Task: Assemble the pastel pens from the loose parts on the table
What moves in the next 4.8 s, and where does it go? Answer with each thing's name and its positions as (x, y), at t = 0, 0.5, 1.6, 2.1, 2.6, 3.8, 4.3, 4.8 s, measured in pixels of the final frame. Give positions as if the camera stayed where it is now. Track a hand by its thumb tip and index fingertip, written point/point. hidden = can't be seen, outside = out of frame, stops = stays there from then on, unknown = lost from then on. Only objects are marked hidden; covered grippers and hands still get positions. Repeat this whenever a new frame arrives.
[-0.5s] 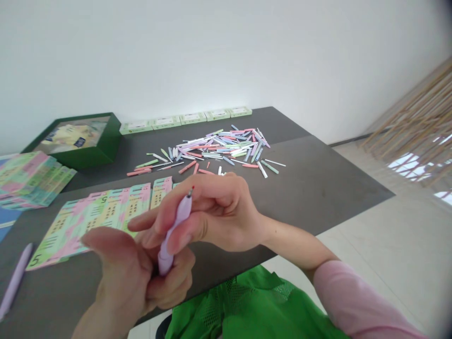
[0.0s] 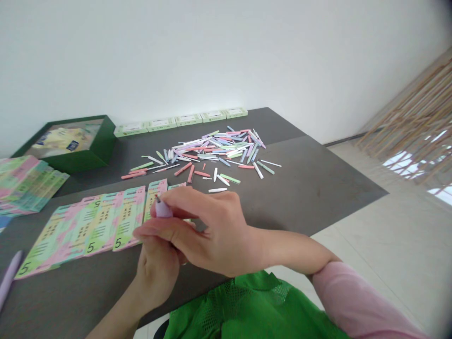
lilac pen barrel: (166, 218) (150, 225) (150, 258) (149, 256) (147, 234) (155, 249) (138, 255) (140, 225)
lilac tapered pen grip section: (162, 208) (145, 208) (148, 224) (147, 225) (134, 208) (148, 219) (128, 216) (140, 214)
left hand: (163, 227)/(171, 238) (155, 226)/(181, 231) (133, 230)/(170, 260) unknown
right hand: (146, 221)/(159, 226) (134, 221)/(154, 200) (140, 224)/(121, 244) (130, 240)/(133, 242) (111, 235)/(143, 223) (121, 208)/(141, 219) (115, 217)/(75, 151) (105, 234)/(125, 237)

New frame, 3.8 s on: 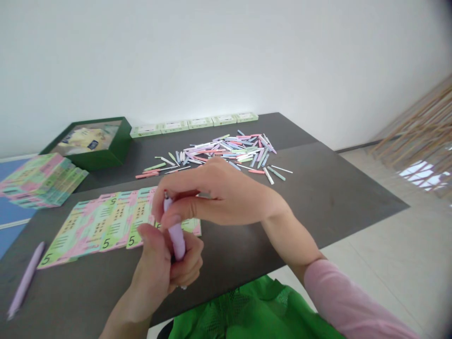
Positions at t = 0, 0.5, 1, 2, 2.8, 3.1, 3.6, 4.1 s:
lilac pen barrel: (179, 252) (167, 257) (166, 227) (165, 237) (163, 242) (163, 242) (176, 255) (182, 240)
lilac tapered pen grip section: (173, 222) (158, 218) (166, 217) (182, 231) (193, 237) (185, 240) (188, 250) (193, 236)
left hand: (139, 225)/(168, 272) (131, 221)/(176, 264) (184, 240)/(162, 216) (194, 248)/(180, 199) (190, 252)/(179, 194) (195, 257)/(181, 194) (192, 261)/(198, 214) (186, 237)/(187, 250)
right hand: (154, 211)/(167, 221) (149, 219)/(118, 156) (141, 236)/(153, 239) (192, 223)/(213, 227) (186, 257)/(208, 226) (203, 234)/(213, 238) (184, 241)/(219, 241) (209, 224)/(201, 225)

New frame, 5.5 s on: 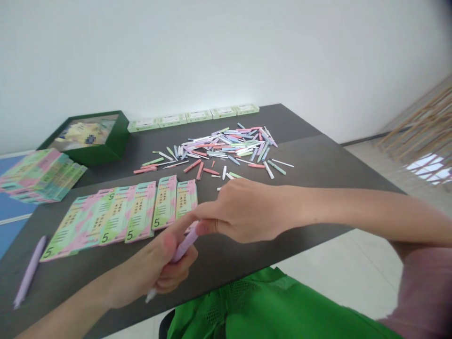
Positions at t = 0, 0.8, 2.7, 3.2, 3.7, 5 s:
lilac pen barrel: (168, 266) (197, 227) (168, 241) (184, 235) (178, 218) (176, 245)
lilac tapered pen grip section: (189, 240) (208, 225) (187, 228) (191, 226) (183, 205) (160, 216)
left hand: (180, 235)/(209, 226) (207, 229)/(211, 210) unknown
right hand: (203, 225)/(201, 230) (210, 227)/(231, 239) (211, 210)/(207, 217) (208, 215)/(204, 220) (169, 229)/(146, 182) (153, 229)/(164, 224)

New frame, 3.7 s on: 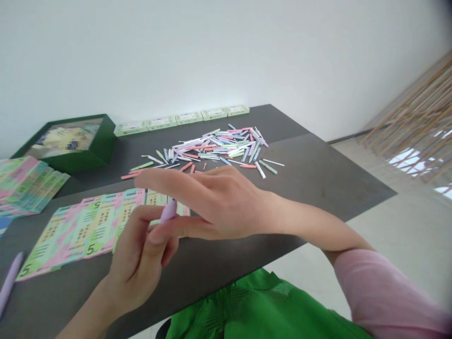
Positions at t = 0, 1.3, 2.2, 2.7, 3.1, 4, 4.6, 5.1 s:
lilac pen barrel: (162, 226) (158, 256) (138, 239) (155, 244) (157, 243) (160, 242) stops
lilac tapered pen grip section: (169, 212) (141, 225) (112, 190) (149, 197) (153, 198) (150, 205) (151, 204) (150, 199)
left hand: (160, 222)/(173, 228) (114, 218)/(167, 268) (87, 206)/(154, 200) (145, 191)/(182, 226) (141, 200)/(177, 228) (162, 219)/(185, 225) (146, 201)/(175, 241) (149, 208)/(172, 235)
right hand: (152, 238)/(127, 190) (130, 241)/(143, 234) (157, 214)/(153, 221) (126, 184)/(131, 191) (139, 181)/(136, 187) (129, 220)/(118, 194) (110, 210)/(141, 207) (116, 189)/(115, 186)

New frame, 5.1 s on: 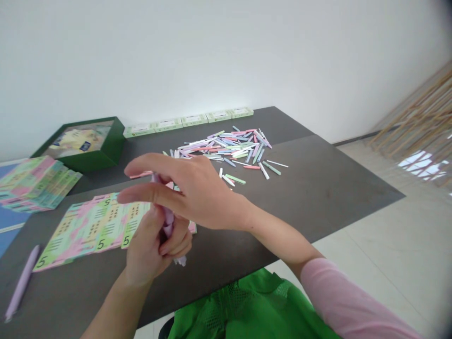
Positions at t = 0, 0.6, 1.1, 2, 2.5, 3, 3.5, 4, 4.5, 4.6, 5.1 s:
lilac pen barrel: (170, 235) (167, 234) (160, 227) (155, 247) (153, 255) (155, 252) (163, 235) (183, 222) (178, 214) (177, 210) (193, 205)
lilac tapered pen grip section: (160, 194) (164, 156) (188, 113) (207, 202) (264, 172) (245, 197) (211, 239) (211, 229) (210, 222) (213, 219) (222, 218)
white pen refill: hidden (163, 198) (158, 181) (197, 193) (263, 180) (256, 186) stops
left hand: (159, 202)/(180, 228) (154, 200)/(177, 215) (153, 199)/(166, 224) (190, 211)/(191, 233) (149, 227)/(164, 227) (128, 214)/(142, 215) (129, 210)/(138, 219) (160, 216)/(180, 205) (183, 219)/(189, 210) (182, 213)/(186, 207) (195, 199)/(197, 198)
right hand: (130, 183)/(129, 181) (139, 149)/(154, 155) (181, 79)/(181, 99) (183, 210)/(198, 211) (254, 175)/(257, 175) (251, 181)/(255, 176) (190, 263)/(192, 243) (190, 236)/(197, 242) (192, 229)/(192, 229) (193, 226)/(196, 231) (209, 215)/(194, 216)

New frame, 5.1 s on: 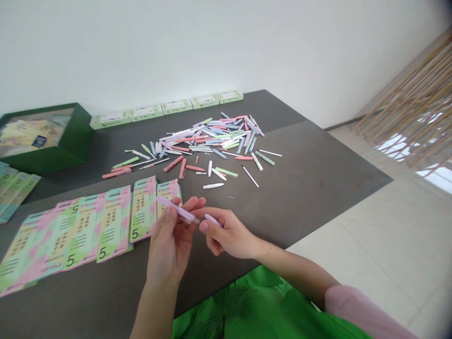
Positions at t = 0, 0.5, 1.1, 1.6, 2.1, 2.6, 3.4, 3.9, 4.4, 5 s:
lilac pen barrel: (177, 209) (185, 199) (197, 204) (186, 215) (170, 254) (159, 246) (167, 246) (167, 243) (158, 245) (165, 248)
lilac tapered pen grip section: (213, 221) (244, 206) (251, 198) (239, 205) hidden hidden (242, 195) (238, 194) (238, 194) hidden
tiny metal spring: (231, 198) (231, 198) (231, 198) (231, 198) (231, 198) (231, 198) (231, 198) (229, 221) (225, 209) (222, 197)
left hand: (179, 203)/(182, 200) (193, 201)/(196, 203) (198, 207)/(195, 211) (192, 216)/(187, 222) (169, 239)/(174, 227) (158, 244)/(170, 255) (168, 241)/(177, 246) (176, 237)/(176, 247) (165, 238)/(170, 248) (169, 241)/(173, 247)
right hand: (197, 222)/(181, 220) (229, 203)/(221, 204) (236, 200)/(233, 200) (231, 199)/(235, 196) (227, 191)/(230, 187) (219, 196)/(222, 188) (218, 206)/(219, 197) (233, 233)/(235, 225) (222, 210)/(223, 202) (219, 191)/(223, 184)

